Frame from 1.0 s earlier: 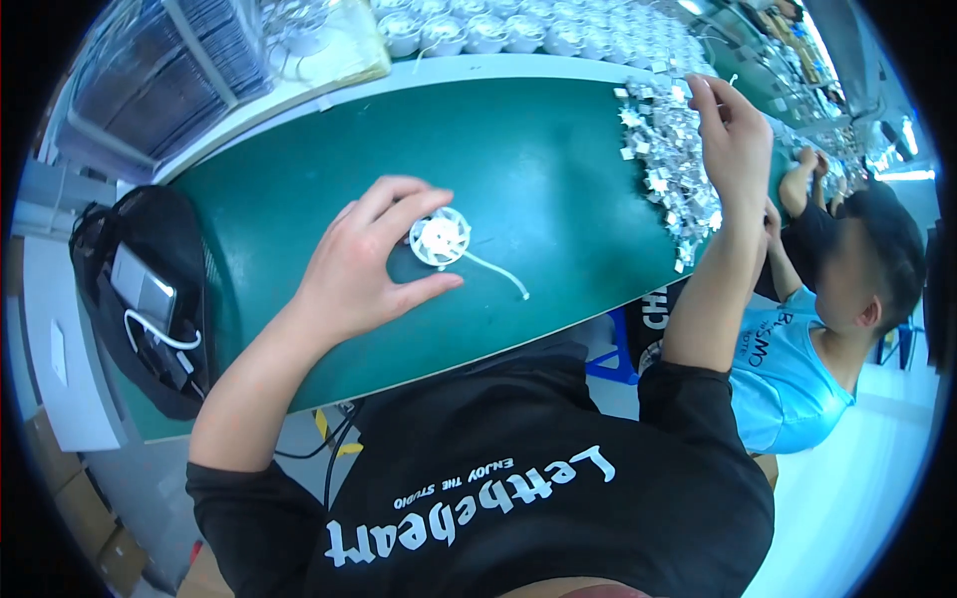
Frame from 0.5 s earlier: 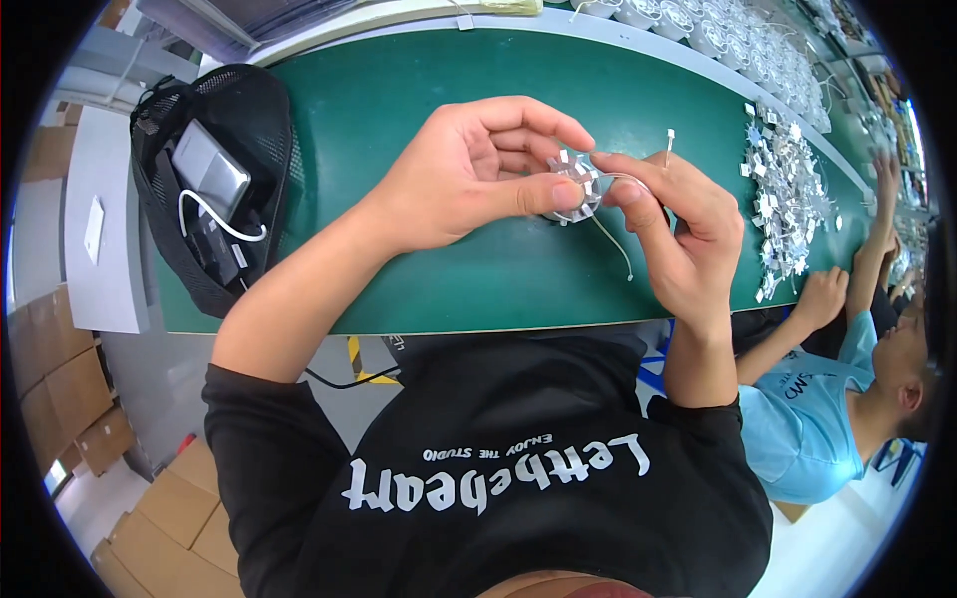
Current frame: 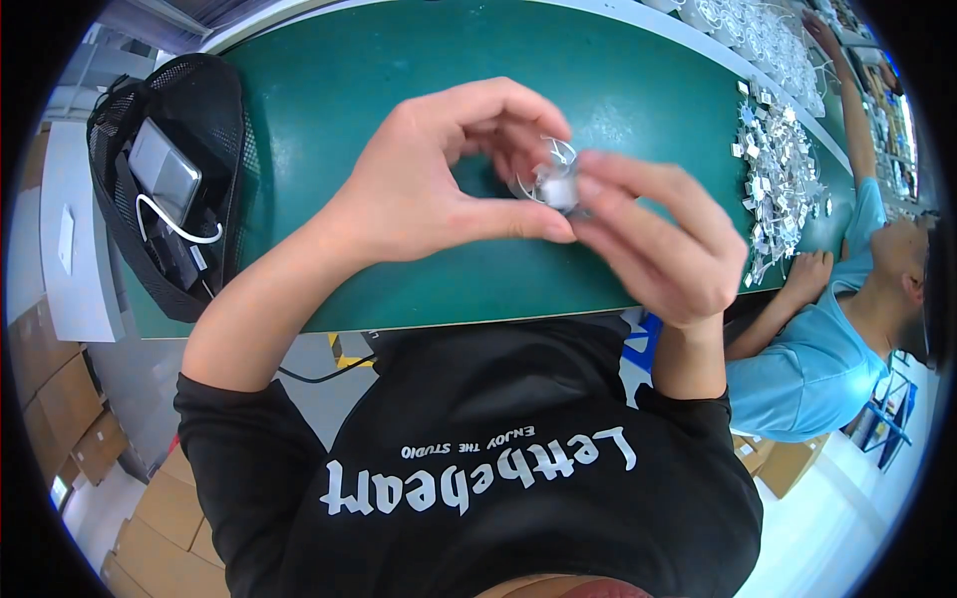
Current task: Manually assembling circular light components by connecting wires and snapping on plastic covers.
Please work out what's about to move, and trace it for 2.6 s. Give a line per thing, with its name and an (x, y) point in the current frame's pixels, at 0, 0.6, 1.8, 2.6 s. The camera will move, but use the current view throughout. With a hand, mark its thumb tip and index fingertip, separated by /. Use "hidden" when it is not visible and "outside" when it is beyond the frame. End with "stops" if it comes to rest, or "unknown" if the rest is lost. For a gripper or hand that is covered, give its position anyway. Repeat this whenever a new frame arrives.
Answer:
round white light housing: (549, 176) (548, 186) (547, 186) (515, 122)
small white wired component: (558, 190) (554, 190) (551, 187) (509, 121)
left hand: (554, 226)/(567, 145) (541, 224)/(543, 156) (536, 212)/(548, 156) (514, 177)/(496, 74)
right hand: (578, 227)/(593, 175) (557, 223)/(566, 180) (565, 230)/(563, 193) (534, 152)/(518, 91)

